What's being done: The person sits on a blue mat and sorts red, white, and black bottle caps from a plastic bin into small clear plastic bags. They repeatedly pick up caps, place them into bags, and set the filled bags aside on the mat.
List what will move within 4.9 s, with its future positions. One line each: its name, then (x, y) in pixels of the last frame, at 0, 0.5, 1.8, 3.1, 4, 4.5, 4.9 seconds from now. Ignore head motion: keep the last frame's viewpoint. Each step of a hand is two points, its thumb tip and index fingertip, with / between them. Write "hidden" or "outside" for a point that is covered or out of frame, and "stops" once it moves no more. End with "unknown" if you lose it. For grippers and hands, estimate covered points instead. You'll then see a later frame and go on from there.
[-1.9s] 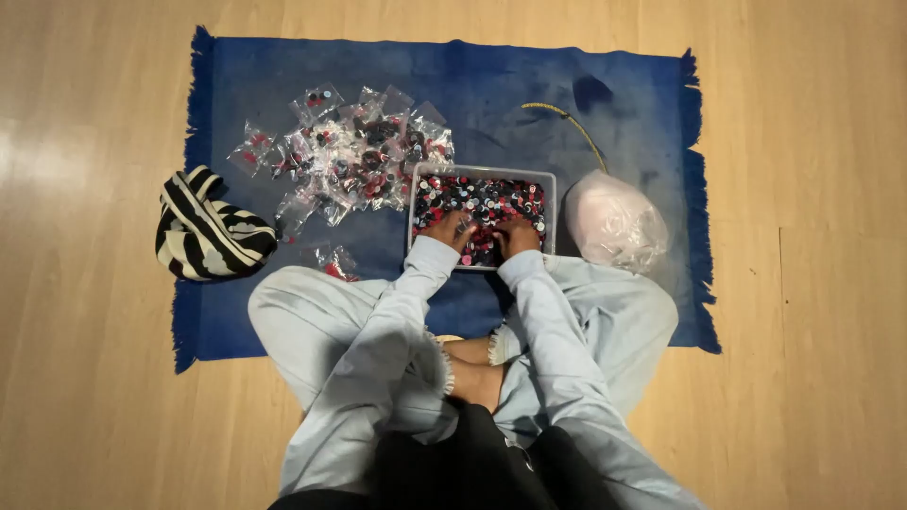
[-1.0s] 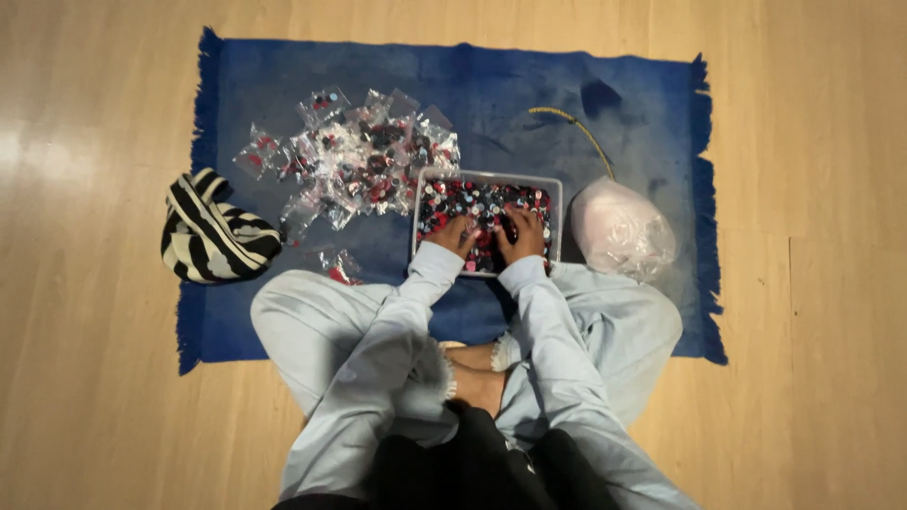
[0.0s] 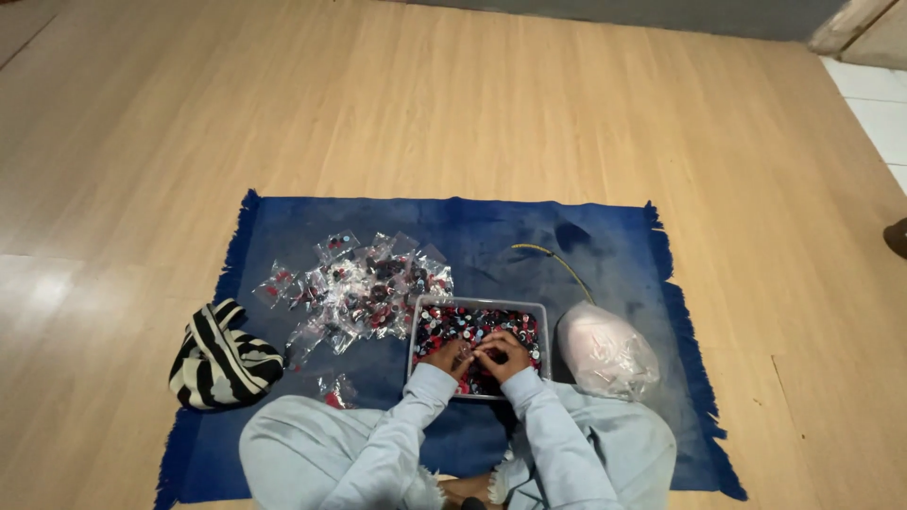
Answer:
small clear plastic bag of caps: (469, 358) (466, 362) (446, 351) (456, 356) stops
left hand: (473, 359)/(465, 348) (473, 363)/(468, 348) (463, 346)/(449, 338) (471, 354)/(459, 341) (472, 354)/(463, 342) stops
right hand: (475, 351)/(478, 346) (495, 343)/(494, 336) (485, 351)/(482, 346) (491, 340)/(507, 313) (487, 356)/(483, 340) (470, 347)/(469, 341) (470, 350)/(471, 343)

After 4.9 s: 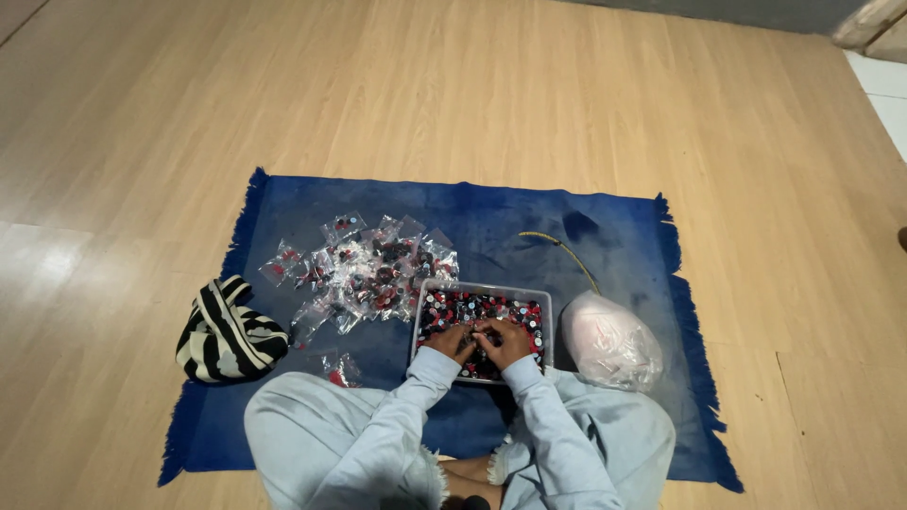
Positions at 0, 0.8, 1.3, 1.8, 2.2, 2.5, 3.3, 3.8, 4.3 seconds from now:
right hand: (474, 334)/(476, 328) (500, 323)/(505, 315) (498, 332)/(498, 332) (476, 331)/(480, 328) (470, 339)/(466, 328) (476, 340)/(475, 338) stops

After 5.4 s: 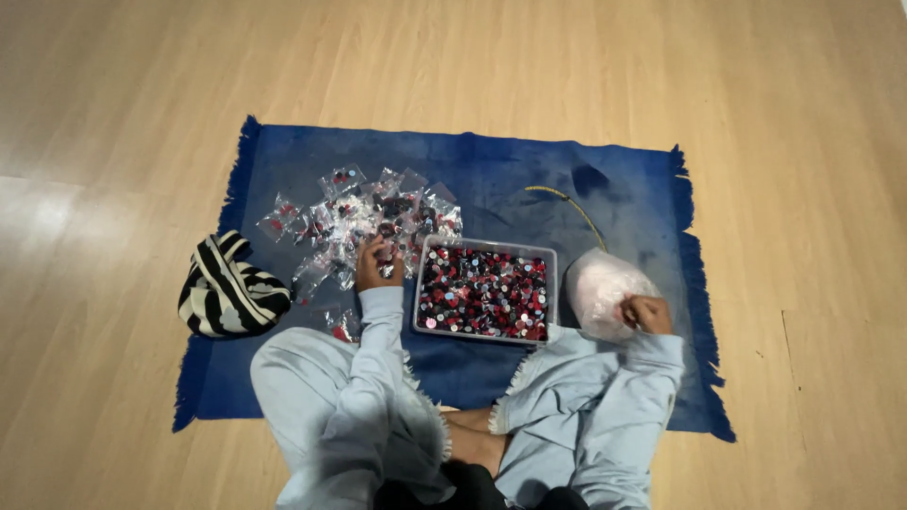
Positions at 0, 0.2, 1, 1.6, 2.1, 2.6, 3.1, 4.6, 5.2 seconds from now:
small clear zip bag: hidden hidden hidden (653, 288) (653, 285) (519, 282) (486, 285) (484, 286) (455, 287)
left hand: (402, 254)/(385, 249) (439, 273)/(429, 256) (425, 273)/(440, 258) (425, 271)/(437, 257) (441, 278)/(457, 269) (486, 303)/(484, 273) (474, 285)/(464, 266) (476, 285)/(472, 277) (459, 271)/(452, 266)
right hand: (627, 296)/(629, 316) (614, 324)/(621, 326) (607, 291)/(615, 288) (638, 279)/(669, 268) (673, 276)/(679, 260) (527, 267)/(532, 254) (497, 280)/(510, 265) (495, 288)/(512, 276) (488, 310)/(490, 291)

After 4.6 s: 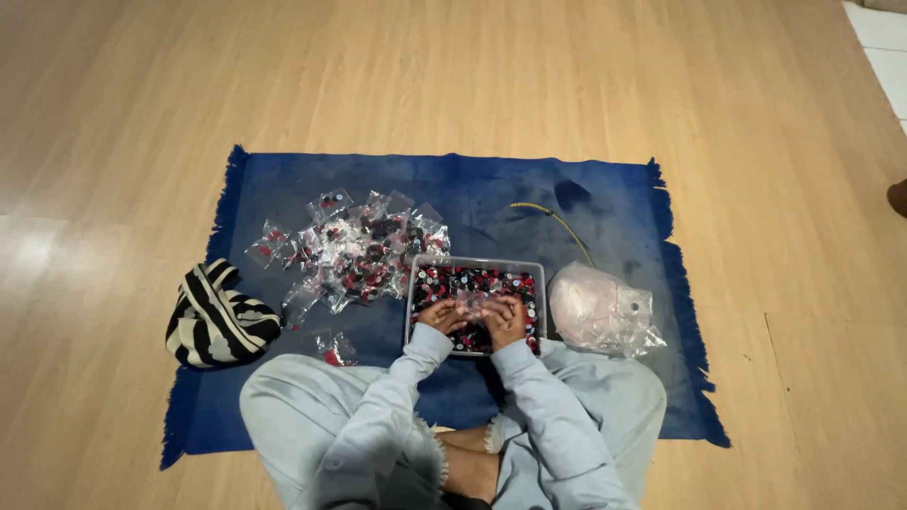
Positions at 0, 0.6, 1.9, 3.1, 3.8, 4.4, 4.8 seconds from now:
small clear zip bag: (473, 307) (444, 310) (462, 323) (457, 315) stops
left hand: (465, 307)/(461, 299) (448, 294)/(441, 289) (472, 322)/(470, 317) (463, 314)/(462, 309) (466, 321)/(480, 299) (478, 320)/(473, 302) (476, 319)/(468, 298)
right hand: (484, 309)/(501, 296) (479, 331)/(480, 312) (475, 322)/(470, 317) (458, 322)/(458, 318) (466, 323)/(462, 317) (480, 310)/(478, 306) (494, 319)/(493, 312)

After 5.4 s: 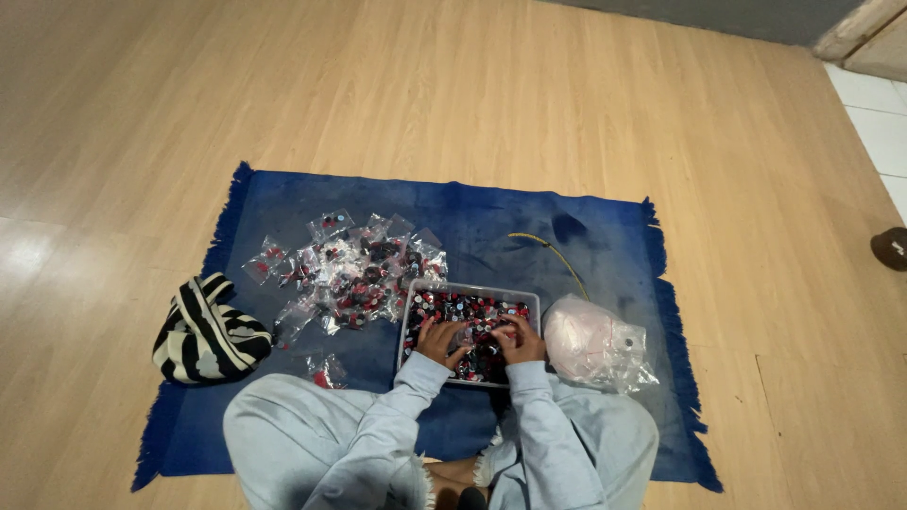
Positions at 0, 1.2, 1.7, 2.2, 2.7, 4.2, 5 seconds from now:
small clear zip bag: (461, 339) (448, 335) (456, 341) (453, 339) (452, 340) (442, 331) (443, 333)
left hand: (471, 347)/(465, 323) (466, 336)/(450, 318) (469, 344)/(463, 322) (468, 339)/(455, 319) (467, 341)/(457, 321) (456, 331)/(444, 314) (459, 335)/(447, 315)
right hand: (487, 329)/(497, 314) (483, 336)/(485, 332) (471, 332)/(469, 325) (465, 351)/(463, 340) (493, 332)/(494, 330) (492, 332)/(487, 326) (492, 337)/(495, 332)

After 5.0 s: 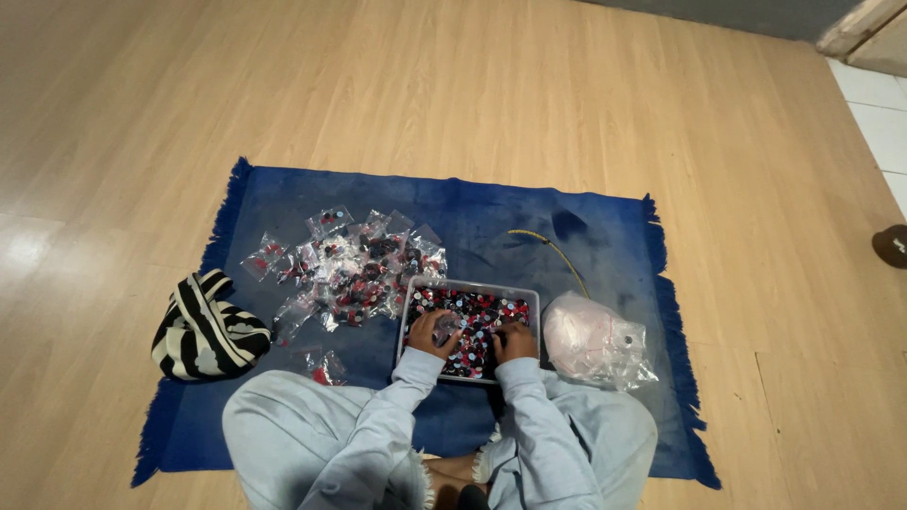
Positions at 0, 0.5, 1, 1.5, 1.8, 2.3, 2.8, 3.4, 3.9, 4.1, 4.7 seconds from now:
left hand: (461, 331)/(449, 311) (466, 333)/(455, 314) (471, 346)/(466, 322) (457, 326)/(445, 309) (460, 327)/(447, 309) (463, 329)/(450, 311) (470, 343)/(465, 319) (455, 321)/(439, 304) (460, 324)/(446, 308) (464, 327)/(452, 309) (471, 338)/(466, 316)
right hand: (494, 333)/(497, 328) (479, 341)/(480, 339) (470, 332)/(472, 327) (498, 333)/(503, 330) (481, 347)/(484, 345) (496, 328)/(493, 323) (468, 329)/(469, 327) (445, 323)/(439, 305) (478, 340)/(479, 335) (485, 329)/(486, 325) (475, 319)/(477, 319)

